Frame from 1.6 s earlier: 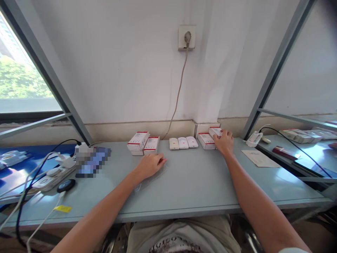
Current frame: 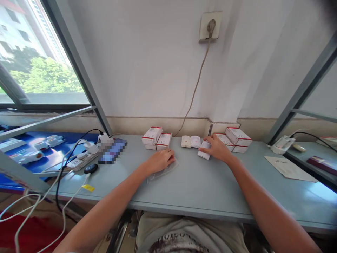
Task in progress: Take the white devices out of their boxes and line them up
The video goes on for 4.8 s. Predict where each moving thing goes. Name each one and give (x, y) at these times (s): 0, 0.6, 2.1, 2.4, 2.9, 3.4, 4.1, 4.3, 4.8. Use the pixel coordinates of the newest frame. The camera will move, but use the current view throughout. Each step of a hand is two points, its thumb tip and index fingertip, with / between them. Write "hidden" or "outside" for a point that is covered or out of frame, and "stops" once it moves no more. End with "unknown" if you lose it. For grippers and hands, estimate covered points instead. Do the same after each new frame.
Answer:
red and white box: (152, 136) (152, 136) (152, 136) (152, 136) (152, 136) (152, 136) (152, 136) (154, 133) (170, 141)
white device: (205, 150) (200, 153) (175, 148) (175, 158) (178, 157) (177, 141) (186, 145) (191, 141) (195, 141)
clear plastic bag: (162, 171) (172, 163) (172, 160) (173, 165) (179, 156) (178, 137) (189, 144) (194, 140) (197, 140)
left hand: (175, 159)/(172, 161) (181, 155)/(181, 156) (175, 140)/(182, 149) (176, 141)/(187, 157) (179, 145)/(188, 156) (177, 145)/(175, 136) (170, 140)/(168, 129) (159, 135)/(146, 126) (166, 146)/(169, 131)
right hand: (200, 148)/(203, 141) (198, 143)/(201, 144) (182, 149)/(182, 142) (186, 145)/(186, 149) (190, 139)/(191, 144) (194, 137)/(196, 137) (195, 135)/(195, 148) (201, 133)/(198, 143) (204, 132)/(204, 142)

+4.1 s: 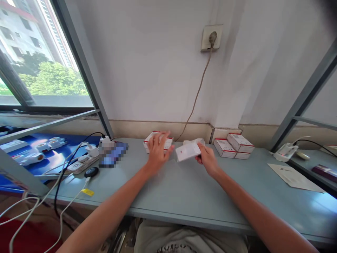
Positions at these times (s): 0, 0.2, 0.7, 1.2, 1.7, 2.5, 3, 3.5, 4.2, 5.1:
red and white box: (152, 138) (155, 138) (171, 146) (180, 149) (181, 146) (189, 166) (184, 164) (179, 148) (227, 139) (228, 142)
white device: (188, 150) (193, 146) (197, 146) (196, 145) hidden hidden hidden hidden hidden hidden
white device: (198, 145) (198, 145) (198, 145) (198, 145) (198, 145) (198, 145) (198, 145) (198, 145) (198, 145) (201, 159)
clear plastic bag: (190, 150) (195, 146) (198, 146) (200, 142) (195, 140) hidden hidden hidden hidden hidden
clear plastic bag: (162, 171) (162, 171) (162, 171) (162, 171) (162, 171) (162, 171) (162, 171) (162, 171) (162, 171) (173, 173)
left hand: (172, 145)/(169, 134) (160, 139)/(148, 130) (167, 151)/(171, 136) (176, 159)/(176, 142) (183, 156)/(175, 143) (187, 159)/(186, 149) (183, 155)/(181, 140) (173, 144)/(168, 140) (179, 156)/(179, 155) (183, 168)/(183, 168)
right hand: (197, 141)/(197, 153) (202, 139)/(200, 149) (206, 137)/(205, 147) (203, 139)/(203, 142) (194, 143)/(200, 143) (196, 142)/(199, 147) (193, 145)/(192, 148) (178, 167)/(180, 145) (222, 140)/(226, 141) (199, 151)/(199, 150)

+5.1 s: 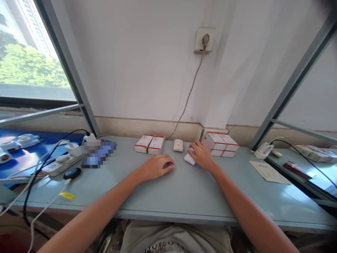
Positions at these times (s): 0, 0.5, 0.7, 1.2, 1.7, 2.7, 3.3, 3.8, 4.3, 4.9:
white device: (191, 157) (191, 159) (191, 160) (187, 159) (182, 156) (173, 151) (170, 162) (171, 145) (176, 154) (178, 151)
clear plastic bag: (163, 171) (168, 168) (169, 168) (171, 168) (174, 161) (167, 162) (171, 162) (172, 143) (178, 151) (178, 152)
left hand: (174, 166)/(173, 166) (172, 165)/(169, 166) (171, 162)/(170, 163) (176, 161)/(176, 162) (178, 162)/(179, 154) (170, 147)/(171, 150) (170, 146)/(181, 160) (169, 145)/(169, 145) (178, 164)/(175, 148) (175, 157)/(173, 145)
right hand: (189, 150)/(190, 149) (189, 152)/(194, 151) (191, 150)/(194, 150) (188, 149)/(190, 153) (185, 146)/(188, 150) (180, 146)/(178, 145) (182, 145)/(183, 153) (182, 144)/(182, 145) (182, 145)/(182, 157) (185, 142)/(185, 154)

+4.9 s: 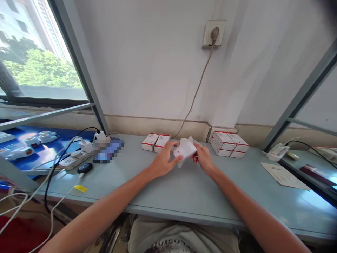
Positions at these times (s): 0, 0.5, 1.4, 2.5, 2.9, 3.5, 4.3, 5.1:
red and white box: (162, 143) (165, 142) (171, 140) (180, 151) (176, 149) (184, 158) stops
white device: (185, 150) (193, 143) (192, 143) (189, 145) hidden hidden hidden hidden
clear plastic bag: (186, 150) (193, 143) (193, 143) (190, 145) hidden hidden hidden hidden
left hand: (182, 156)/(179, 143) (174, 152)/(169, 148) (165, 152)/(169, 134) (177, 159)/(178, 143) (182, 158)/(174, 143) (181, 153)/(181, 146) (181, 155)/(183, 144) (181, 155)/(184, 145)
right hand: (192, 141)/(192, 153) (201, 138)/(199, 145) (201, 137)/(199, 144) (192, 143)/(191, 145) (186, 145)/(192, 142) (192, 145)/(189, 146) (192, 146)/(191, 140) (190, 149)/(189, 148)

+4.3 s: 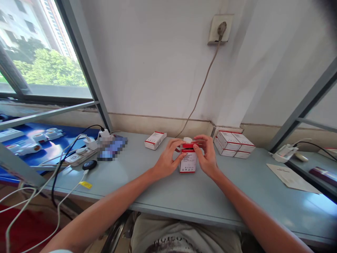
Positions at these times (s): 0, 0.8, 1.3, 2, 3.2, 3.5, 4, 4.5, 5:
red and white box: (188, 159) (188, 159) (187, 159) (183, 149) (241, 133) stops
left hand: (185, 155)/(186, 143) (185, 155)/(188, 145) (184, 152)/(186, 146) (178, 142)/(173, 142) (173, 144)/(173, 147) (172, 143)/(172, 146) (171, 142)/(172, 141) stops
right hand: (196, 145)/(195, 139) (193, 148)/(192, 147) (191, 150)/(189, 148) (184, 154)/(190, 136) (238, 138)/(249, 135) stops

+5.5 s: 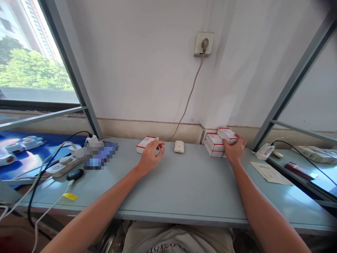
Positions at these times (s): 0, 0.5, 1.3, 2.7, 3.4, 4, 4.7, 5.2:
red and white box: (145, 144) (145, 144) (150, 143) (164, 152) (166, 153) (166, 154) (168, 154) (168, 151)
cream-white device: (179, 146) (179, 146) (179, 146) (184, 148) (182, 154) (183, 153) (183, 149) (182, 145)
left hand: (163, 147)/(164, 146) (163, 146)/(164, 146) (156, 152)/(154, 144) (167, 153)/(168, 153) (168, 158)/(166, 147) (168, 158)/(166, 148) (169, 156)/(167, 147) (169, 154)/(167, 145)
right hand: (224, 140)/(234, 134) (224, 139)/(234, 135) (199, 141)/(200, 133) (187, 149)/(187, 145) (182, 158)/(183, 152) (184, 157)/(183, 150) (185, 151)/(184, 145) (185, 146)/(187, 139)

